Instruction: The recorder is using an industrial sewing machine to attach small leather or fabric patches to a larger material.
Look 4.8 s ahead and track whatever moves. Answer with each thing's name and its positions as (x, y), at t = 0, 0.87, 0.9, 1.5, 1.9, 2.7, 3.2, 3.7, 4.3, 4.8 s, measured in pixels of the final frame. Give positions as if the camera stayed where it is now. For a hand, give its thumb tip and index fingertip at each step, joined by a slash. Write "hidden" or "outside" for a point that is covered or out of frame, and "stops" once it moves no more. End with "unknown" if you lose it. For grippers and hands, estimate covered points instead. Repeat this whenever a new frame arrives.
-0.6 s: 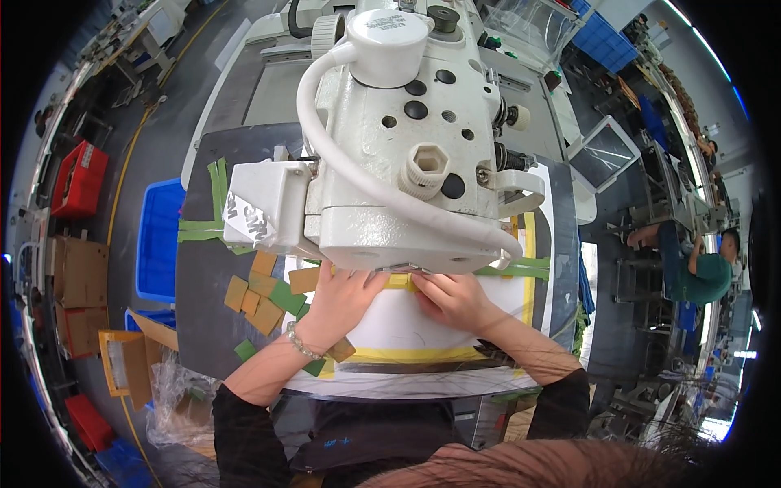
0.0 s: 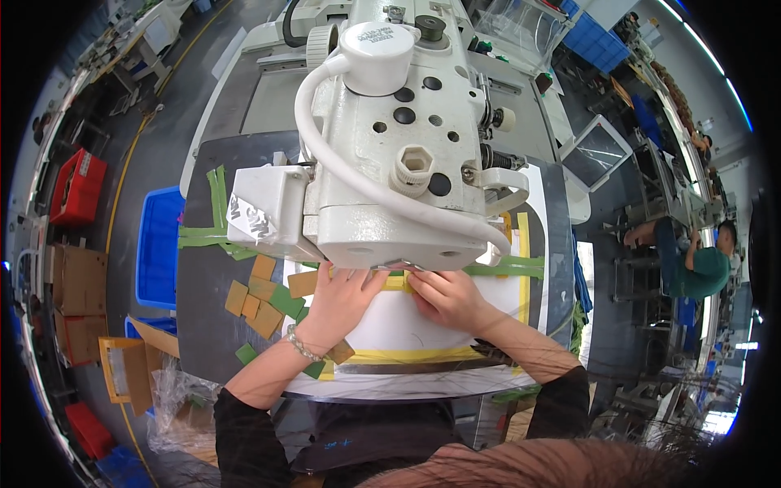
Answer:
long green webbing strap: (510, 266) (511, 266) (511, 266) (511, 264) (510, 263) (510, 254) (511, 245) (511, 245) (493, 264) (422, 260)
left hand: (373, 288)/(383, 270) (368, 285)/(384, 267) (368, 285)/(384, 267) (372, 285)/(384, 267) (368, 286)/(380, 270) (353, 279)/(348, 262) (352, 260)/(355, 224) (373, 273)/(362, 247) (325, 312)/(318, 267) (371, 284)/(360, 252)
right hand: (421, 295)/(414, 278) (420, 295)/(412, 280) (420, 295)/(412, 279) (420, 291)/(415, 279) (420, 293)/(413, 278) (410, 282)/(402, 269) (421, 269)/(416, 262) (418, 269)/(417, 260) (432, 304)/(427, 277) (427, 233)/(436, 217)

